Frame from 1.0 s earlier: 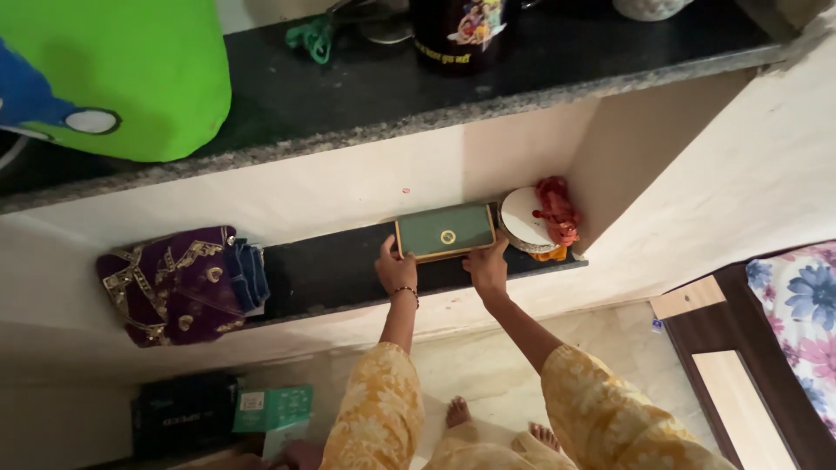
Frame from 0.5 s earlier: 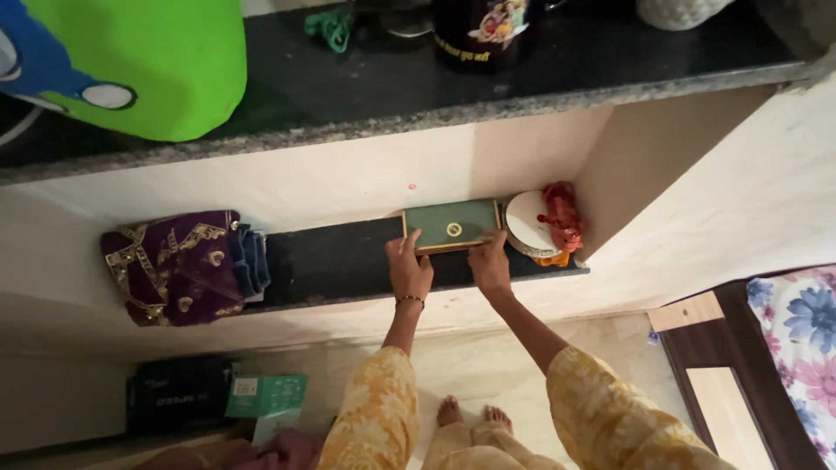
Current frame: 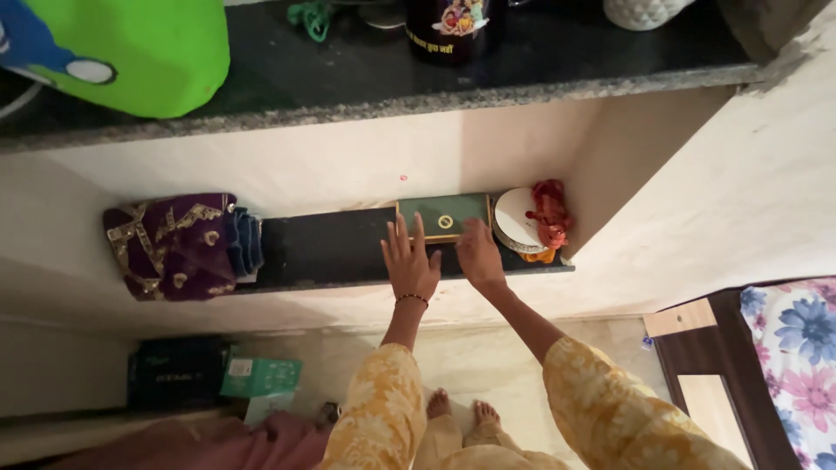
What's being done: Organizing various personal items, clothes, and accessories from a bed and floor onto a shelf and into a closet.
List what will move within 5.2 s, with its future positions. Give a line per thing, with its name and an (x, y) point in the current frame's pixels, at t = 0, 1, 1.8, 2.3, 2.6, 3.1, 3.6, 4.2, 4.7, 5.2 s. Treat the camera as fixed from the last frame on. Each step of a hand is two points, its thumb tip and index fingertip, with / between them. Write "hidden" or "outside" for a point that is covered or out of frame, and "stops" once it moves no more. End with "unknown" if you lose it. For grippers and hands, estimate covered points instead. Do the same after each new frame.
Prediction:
mannequin in pink embroidered outfit: (196, 446) (196, 446) outside outside outside outside outside outside outside outside
left hand: (436, 252)/(416, 214) (258, 355)/(201, 349) outside outside outside outside outside outside outside outside
right hand: (461, 241)/(466, 221) (284, 362)/(265, 323) outside outside outside outside outside outside outside outside

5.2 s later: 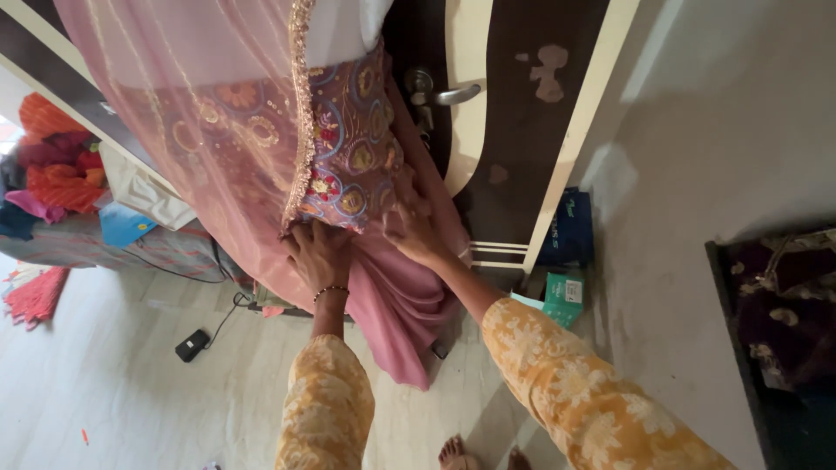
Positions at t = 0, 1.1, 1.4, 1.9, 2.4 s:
mannequin in pink embroidered outfit: (281, 154) (260, 152) (428, 192) stops
left hand: (352, 234)/(322, 224) (360, 236)/(322, 222) (425, 240)/(393, 201) (592, 245)/(595, 202) (676, 241)/(667, 198)
right hand: (384, 232)/(395, 194) (396, 238)/(403, 185) (452, 219)/(470, 168) (630, 228)/(666, 187) (700, 240)/(735, 203)

